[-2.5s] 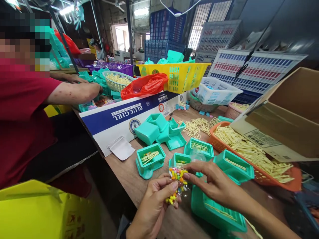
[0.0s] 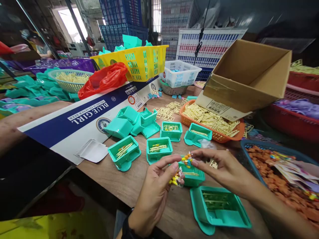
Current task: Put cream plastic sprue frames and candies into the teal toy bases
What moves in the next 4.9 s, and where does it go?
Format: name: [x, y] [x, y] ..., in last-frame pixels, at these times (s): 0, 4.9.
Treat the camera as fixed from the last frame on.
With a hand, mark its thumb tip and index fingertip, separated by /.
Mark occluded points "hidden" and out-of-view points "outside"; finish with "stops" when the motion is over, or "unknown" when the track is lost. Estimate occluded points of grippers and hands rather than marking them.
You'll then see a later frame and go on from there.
left hand: [182, 163]/[181, 159] [243, 220]/[249, 219]
right hand: [191, 162]/[185, 159] outside

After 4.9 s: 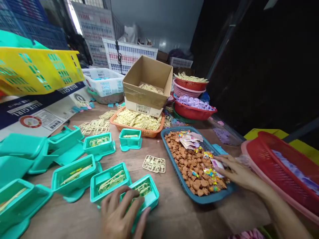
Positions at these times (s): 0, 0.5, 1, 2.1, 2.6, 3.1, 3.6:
stack of pink sticker packets: [190, 140] [197, 139] [197, 141] [200, 145] [130, 184] outside outside
pink and white sticker packet: [217, 165] [232, 169] [224, 174] [206, 155] hidden hidden hidden
pink and white sticker packet: hidden hidden hidden hidden hidden [44, 223] outside
left hand: [146, 201]/[151, 196] [192, 143]/[190, 141] [191, 141]/[192, 141] [193, 148]/[196, 150] [132, 179]/[138, 158] outside/[20, 238] outside
right hand: [216, 165]/[213, 160] [229, 155]/[228, 161] [221, 159]/[220, 163] [211, 145]/[204, 153] [137, 188]/[141, 184] [25, 225]/[64, 203] outside

